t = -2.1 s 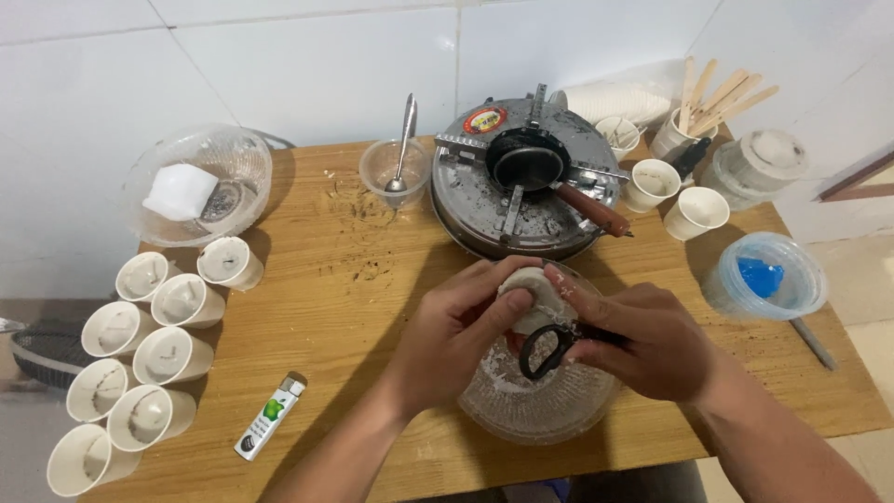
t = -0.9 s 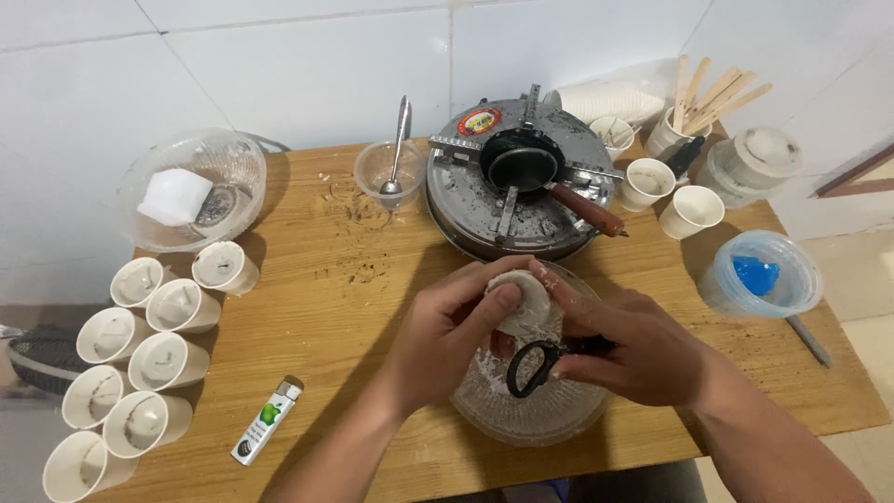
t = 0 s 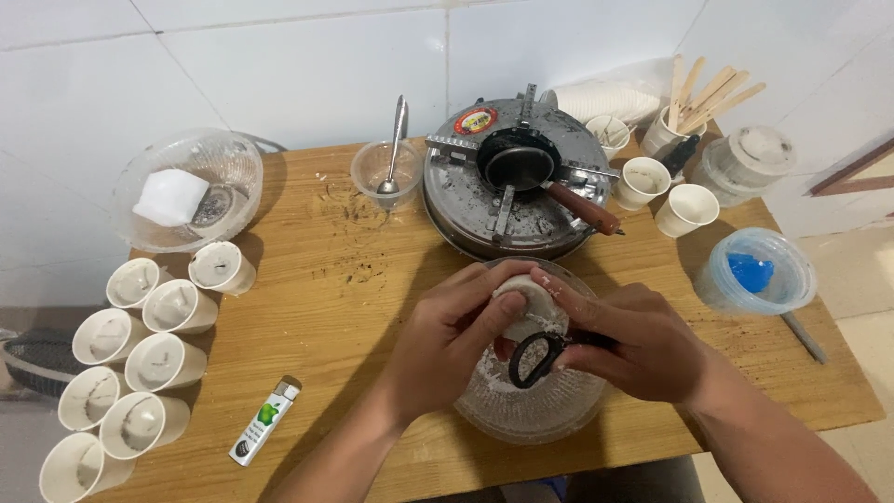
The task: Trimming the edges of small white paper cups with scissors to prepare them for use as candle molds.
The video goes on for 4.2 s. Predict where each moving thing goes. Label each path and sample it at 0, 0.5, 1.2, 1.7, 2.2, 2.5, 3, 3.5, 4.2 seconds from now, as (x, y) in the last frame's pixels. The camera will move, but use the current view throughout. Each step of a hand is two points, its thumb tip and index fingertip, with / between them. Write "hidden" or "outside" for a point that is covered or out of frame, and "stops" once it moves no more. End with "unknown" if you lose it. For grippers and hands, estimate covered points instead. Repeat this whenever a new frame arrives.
small white round wax candle: (525, 306) (527, 313) (521, 300) (525, 302) (528, 301) (526, 301) (509, 299) (431, 250) (416, 240)
black-handled scissors: (556, 348) (562, 336) (543, 354) (546, 350) (548, 341) (548, 340) (546, 333) (548, 352) (547, 346)
left hand: (518, 297)/(535, 261) (520, 305)/(541, 277) (508, 285)/(529, 263) (512, 289)/(537, 266) (515, 290)/(541, 269) (515, 291)/(540, 268) (512, 290)/(524, 267) (422, 249)/(430, 218) (402, 238)/(407, 206)
right hand: (556, 353)/(546, 279) (564, 350)/(545, 285) (545, 368)/(542, 264) (550, 361)/(548, 267) (552, 354)/(544, 269) (550, 354)/(541, 269) (547, 336)/(531, 277) (584, 326)/(575, 327) (559, 362)/(610, 379)

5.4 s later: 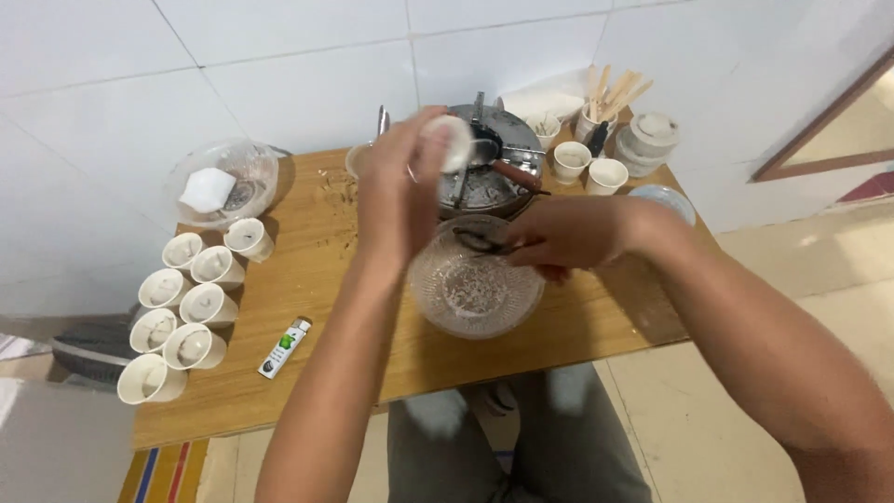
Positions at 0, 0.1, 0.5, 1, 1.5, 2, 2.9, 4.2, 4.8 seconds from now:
small white round wax candle: (447, 144) (414, 146) (431, 185) (467, 217) (464, 222) (453, 215) (457, 217) (466, 212) (472, 214)
black-handled scissors: (500, 247) (520, 245) (521, 205) (506, 214) (478, 234) (501, 231) (518, 230) (493, 233) (499, 247)
left hand: (446, 136)/(450, 121) (412, 133)/(415, 117) (424, 172)/(442, 172) (456, 209)/(480, 202) (451, 209)/(479, 215) (441, 206)/(463, 201) (444, 207)/(466, 203) (459, 219)/(475, 191) (465, 225)/(477, 198)
right hand: (507, 264)/(538, 275) (521, 249)/(558, 265) (511, 215)/(522, 241) (502, 222)/(509, 220) (501, 236)/(472, 204) (515, 241)/(490, 214) (514, 244)/(488, 194) (512, 240)/(487, 195) (507, 254)/(490, 197)

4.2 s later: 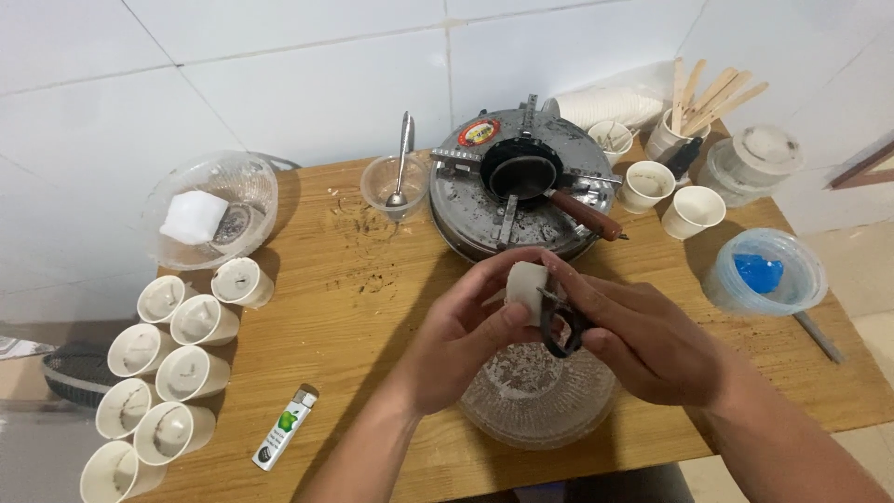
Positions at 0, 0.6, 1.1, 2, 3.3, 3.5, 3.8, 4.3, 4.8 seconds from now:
small white round wax candle: (527, 292) (536, 295) (536, 295) (542, 297) (555, 312) (557, 312) (560, 314) stops
black-handled scissors: (564, 323) (569, 335) (571, 336) (571, 341) (579, 365) (576, 365) stops
left hand: (521, 310)/(537, 256) (528, 317)/(540, 265) (527, 312)/(541, 262) (536, 320)/(552, 267) (557, 340)/(572, 283) (557, 341)/(568, 281) (556, 341)/(569, 282) (562, 339)/(573, 279) (569, 343)/(577, 285)
right hand: (593, 336)/(556, 264) (583, 352)/(554, 256) (586, 347)/(567, 251) (589, 353)/(556, 256) (594, 386)/(554, 280) (590, 386)/(556, 281) stops

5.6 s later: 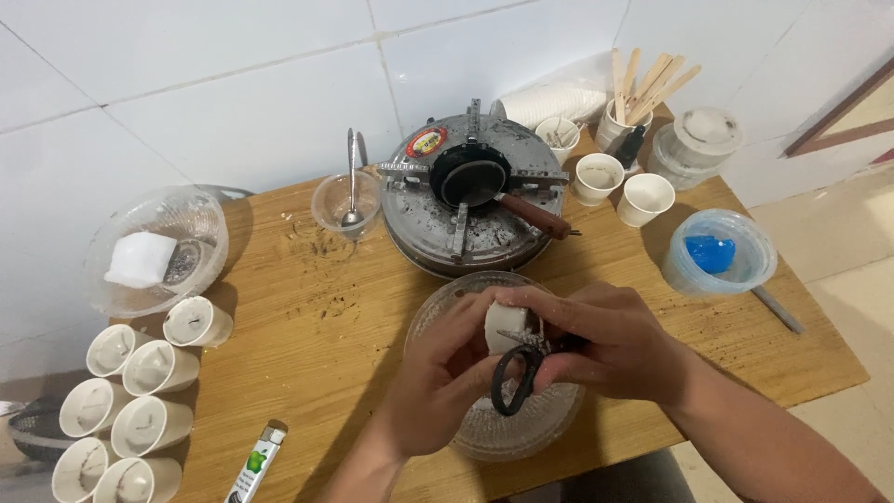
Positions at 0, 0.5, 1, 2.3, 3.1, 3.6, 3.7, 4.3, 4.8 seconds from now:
small white round wax candle: (508, 328) (509, 330) (514, 339) (501, 325) (489, 320) (497, 315) (498, 318) (497, 328) (499, 331)
left hand: (515, 358)/(529, 300) (511, 363)/(535, 304) (520, 372)/(545, 313) (503, 360)/(525, 297) (479, 339)/(519, 309) (493, 344)/(500, 282) (495, 346)/(503, 285) (500, 361)/(522, 297) (503, 366)/(520, 298)
right hand: (540, 384)/(506, 296) (546, 390)/(505, 296) (545, 397)/(506, 307) (541, 387)/(509, 292) (529, 377)/(502, 292) (534, 381)/(506, 278) (536, 378)/(502, 280) (539, 377)/(500, 291) (542, 388)/(501, 302)

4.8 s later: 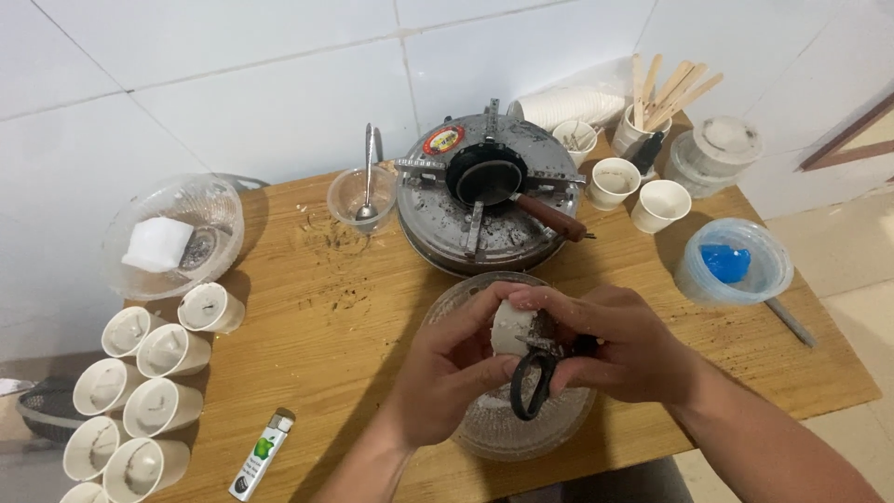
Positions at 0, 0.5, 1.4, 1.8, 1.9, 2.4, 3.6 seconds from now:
small white round wax candle: (515, 328) (518, 332) (510, 309) (508, 322) (510, 323) (513, 321) (519, 335)
black-handled scissors: (543, 367) (547, 355) (535, 344) (545, 350) (546, 350) (549, 350) (553, 353)
left hand: (519, 362)/(536, 297) (527, 367)/(528, 302) (504, 332)/(515, 274) (509, 354)/(510, 292) (510, 356)/(510, 293) (514, 355)/(511, 292) (525, 371)/(513, 308)
right hand: (555, 387)/(517, 300) (558, 375)/(519, 301) (545, 372)/(527, 269) (553, 373)/(525, 287) (554, 373)/(526, 288) (552, 372)/(528, 279) (561, 371)/(523, 306)

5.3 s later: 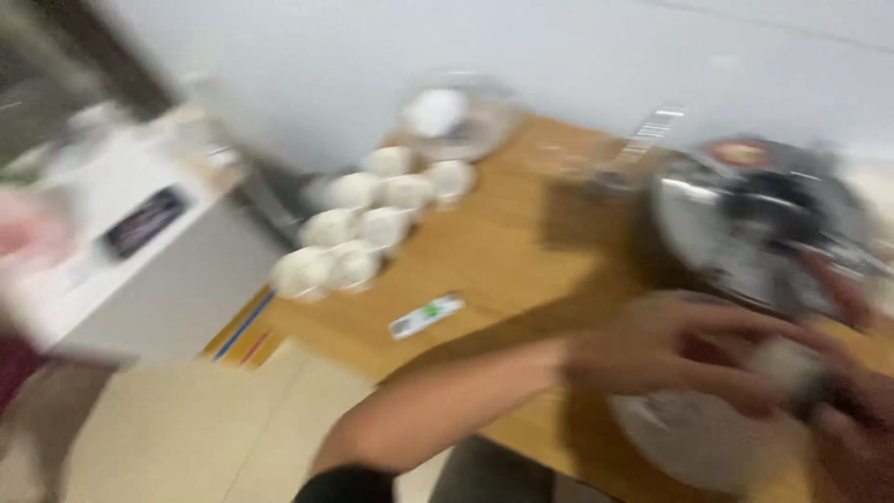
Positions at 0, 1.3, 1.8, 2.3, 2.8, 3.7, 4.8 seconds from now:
small white round wax candle: (785, 370) (799, 358) (808, 364) (805, 366) (820, 366) (809, 356) (813, 371)
black-handled scissors: hidden (780, 415) (794, 410) (790, 419) (815, 410) (809, 417) (808, 409)
left hand: (764, 400)/(815, 341) (786, 376)/(810, 329) (796, 385)/(825, 334) (795, 387)/(818, 332) (816, 394)/(834, 342) (795, 371)/(820, 327) (806, 389)/(831, 342)

